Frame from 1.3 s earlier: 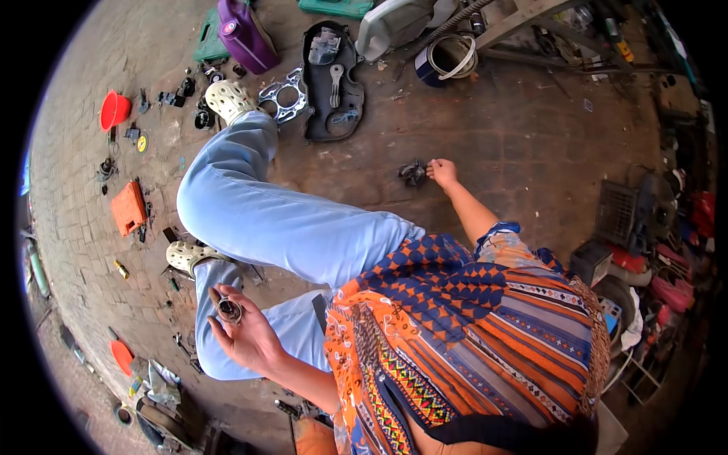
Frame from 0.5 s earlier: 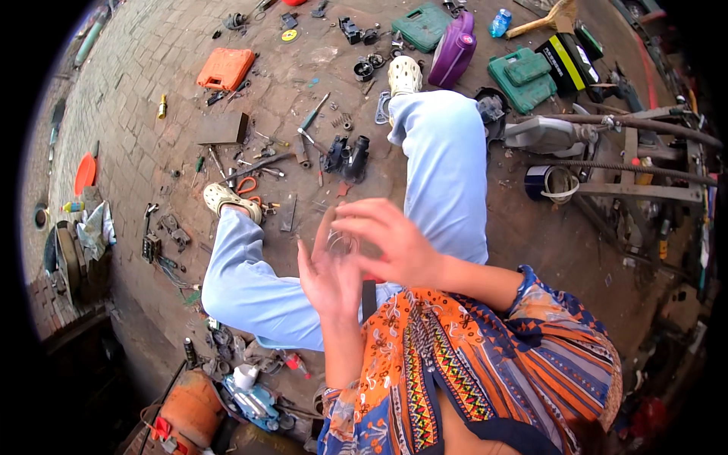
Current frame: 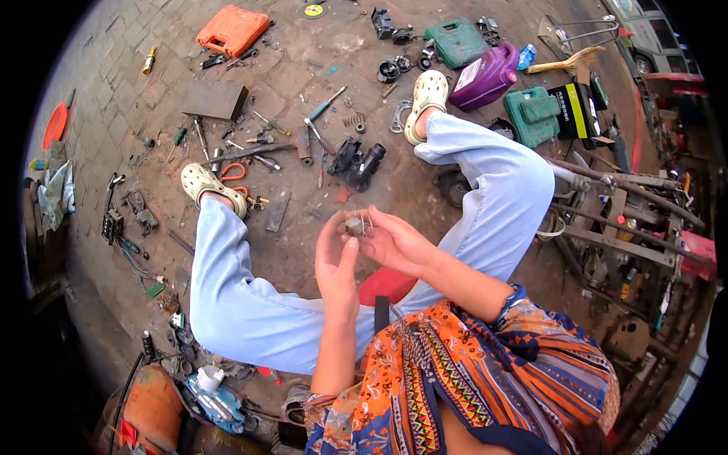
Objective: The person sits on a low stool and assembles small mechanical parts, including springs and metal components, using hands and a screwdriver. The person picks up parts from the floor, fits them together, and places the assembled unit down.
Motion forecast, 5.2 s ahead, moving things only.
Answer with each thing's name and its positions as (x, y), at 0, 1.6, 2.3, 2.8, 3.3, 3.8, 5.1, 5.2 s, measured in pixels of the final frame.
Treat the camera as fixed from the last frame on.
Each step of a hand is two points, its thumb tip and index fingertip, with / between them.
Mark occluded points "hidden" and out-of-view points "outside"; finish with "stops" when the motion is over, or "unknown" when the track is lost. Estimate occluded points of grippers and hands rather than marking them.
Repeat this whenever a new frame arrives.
bunch of small metal springs, rings and bolts: (357, 225) (370, 221) (352, 211) (355, 185) (359, 160) (363, 137) (292, 111) (285, 118)
left hand: (354, 241)/(343, 215) (372, 223)/(368, 213) (345, 212)/(350, 203) (345, 211)/(348, 197) (314, 212)/(306, 200) (244, 234)/(241, 210) (250, 271)/(240, 224) (252, 271)/(242, 223)
right hand: (373, 208)/(348, 214) (375, 205)/(363, 215) (355, 208)/(343, 208) (356, 208)/(347, 211) unknown

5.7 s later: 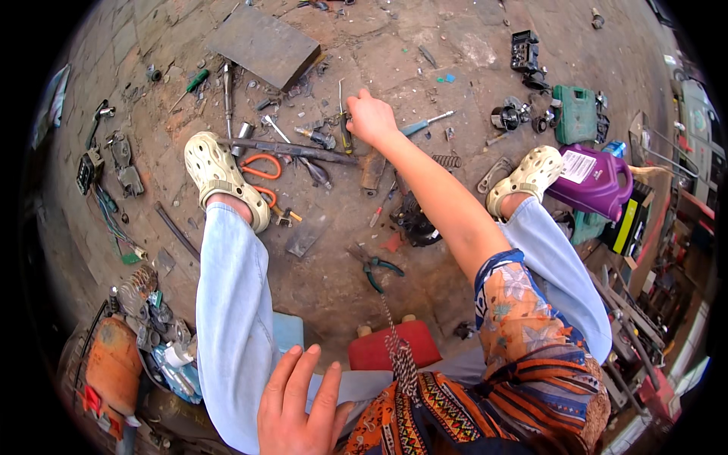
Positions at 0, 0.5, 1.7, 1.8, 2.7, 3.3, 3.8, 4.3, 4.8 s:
bunch of small metal springs, rings and bolts: (369, 115) (383, 118) (385, 129) (384, 129) (389, 125) (392, 122) (425, 133) hidden hidden
right hand: (354, 124)/(354, 111) (374, 123)/(380, 115) (379, 137)/(388, 129) (379, 130)/(390, 125) (388, 140)/(380, 137) (396, 130)/(390, 115) (438, 125)/(426, 117) (358, 95)/(356, 91) (324, 78)/(334, 61)

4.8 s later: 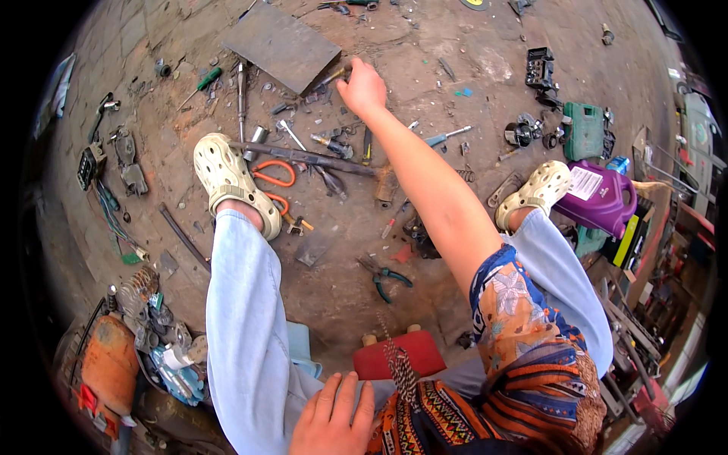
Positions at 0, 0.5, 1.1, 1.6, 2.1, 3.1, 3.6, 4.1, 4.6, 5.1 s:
bunch of small metal springs, rings and bolts: hidden hidden (489, 181) hidden hidden hidden (463, 178) (476, 214) (436, 163) (399, 57)
short brass-coloured metal rod: (331, 77) (416, 112) (507, 166) (548, 143) (541, 135) (548, 136) (548, 136) hidden hidden hidden
left hand: (370, 426)/(365, 386) (358, 423)/(359, 382) (357, 420)/(360, 380) (354, 414)/(359, 373) (362, 417)/(366, 378) (365, 420)/(370, 376) (371, 416)/(373, 374) (352, 390)/(347, 364) (376, 388)/(374, 369) (364, 417)/(358, 376)
right hand: (341, 83)/(352, 67) (337, 94)/(338, 90) (495, 166)/(493, 156) (534, 144)/(533, 146) (536, 139)/(540, 135) (407, 124)/(412, 128) (479, 165)/(469, 151) (487, 205)/(470, 185) (443, 133)/(434, 138) (395, 39)/(396, 42)

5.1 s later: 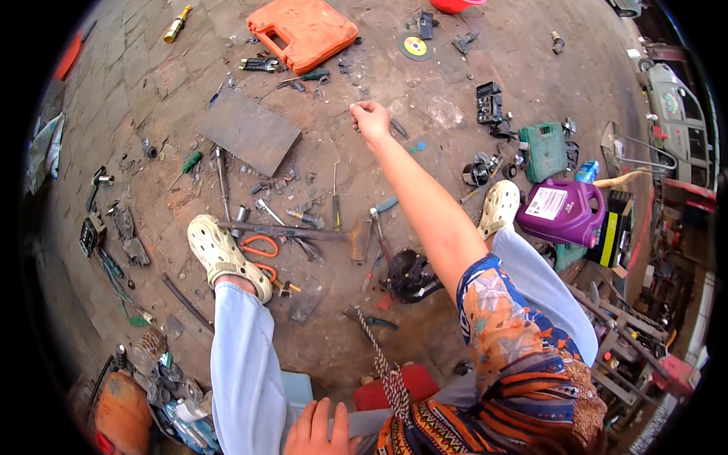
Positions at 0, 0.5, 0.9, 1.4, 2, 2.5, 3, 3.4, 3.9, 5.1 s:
bunch of small metal springs, rings and bolts: (356, 123) hidden hidden hidden hidden hidden (469, 113) (450, 166) (419, 296) (387, 324)
left hand: (356, 442)/(345, 409) (348, 430)/(335, 382) (345, 427)/(334, 386) (336, 431)/(324, 389) (337, 438)/(327, 391) (340, 437)/(333, 392) (346, 437)/(338, 394) (350, 434)/(342, 403) (326, 403)/(315, 389) (291, 277)/(280, 274)
right hand: (351, 106)/(352, 107) (360, 104)/(362, 85) (380, 128)/(381, 120) (444, 159)/(440, 158) (457, 144)/(461, 137) (457, 109)/(467, 99) (465, 115)/(464, 106) (463, 157)/(447, 145) (422, 276)/(418, 280) (385, 314)/(382, 315)

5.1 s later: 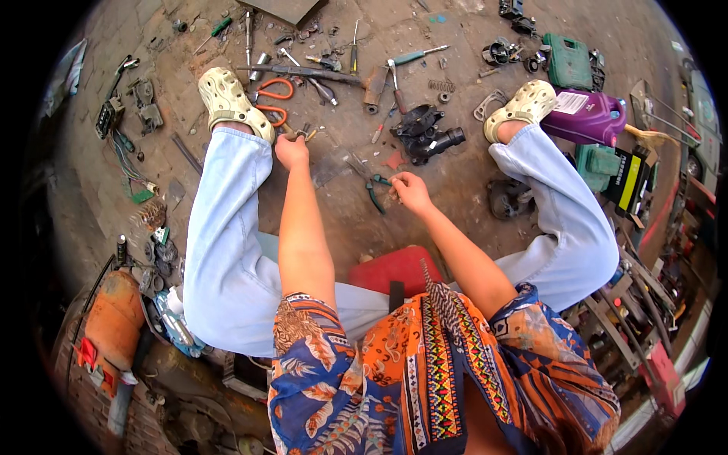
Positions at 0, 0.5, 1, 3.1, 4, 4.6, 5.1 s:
bunch of small metal springs, rings and bolts: (394, 192) (395, 195) (382, 194) hidden (420, 273) (351, 375) (392, 374)
small dark metal socket: (299, 135) (310, 132) (357, 150) (283, 130) (286, 238) (290, 283) (278, 307)
left hand: (301, 138)/(290, 135) (314, 138)/(299, 130) (356, 144)/(360, 144) (290, 132)/(278, 135) (270, 265)/(247, 271) (296, 327)/(268, 329) (276, 346)/(264, 333)
right hand: (392, 180)/(389, 182) (391, 181)/(386, 184) (386, 185)/(380, 187) (414, 197)/(412, 198) (383, 267)/(392, 231) (311, 377)/(319, 371) (369, 376)/(365, 354)

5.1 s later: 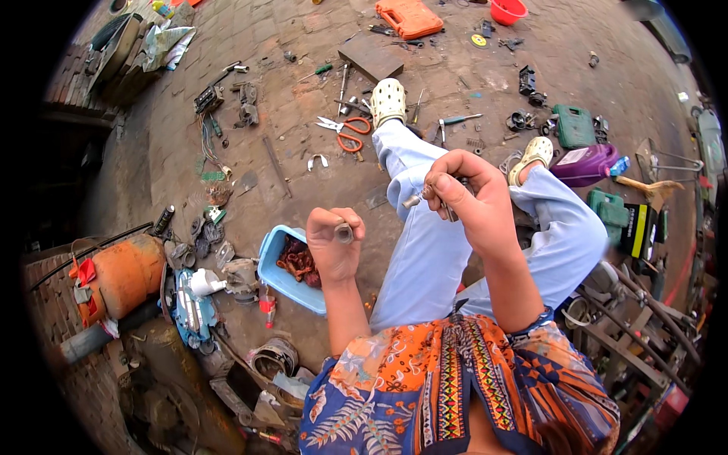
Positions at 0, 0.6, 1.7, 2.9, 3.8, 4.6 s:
bunch of small metal springs, rings and bolts: (448, 198) (468, 195) (456, 209) (465, 210) (466, 210) (412, 267)
small dark metal socket: (342, 233) (350, 209) hidden hidden hidden (350, 212)
left hand: (343, 234)/(335, 225) (355, 220)/(348, 199) (429, 209)/(440, 184) (445, 226)/(451, 209) (440, 224)/(446, 207) (347, 192)/(351, 191)
right hand: (435, 181)/(431, 183) (476, 162)/(468, 175) (463, 173)/(432, 176) (479, 171)/(438, 170) (482, 171)/(459, 180) (386, 279)/(403, 281)

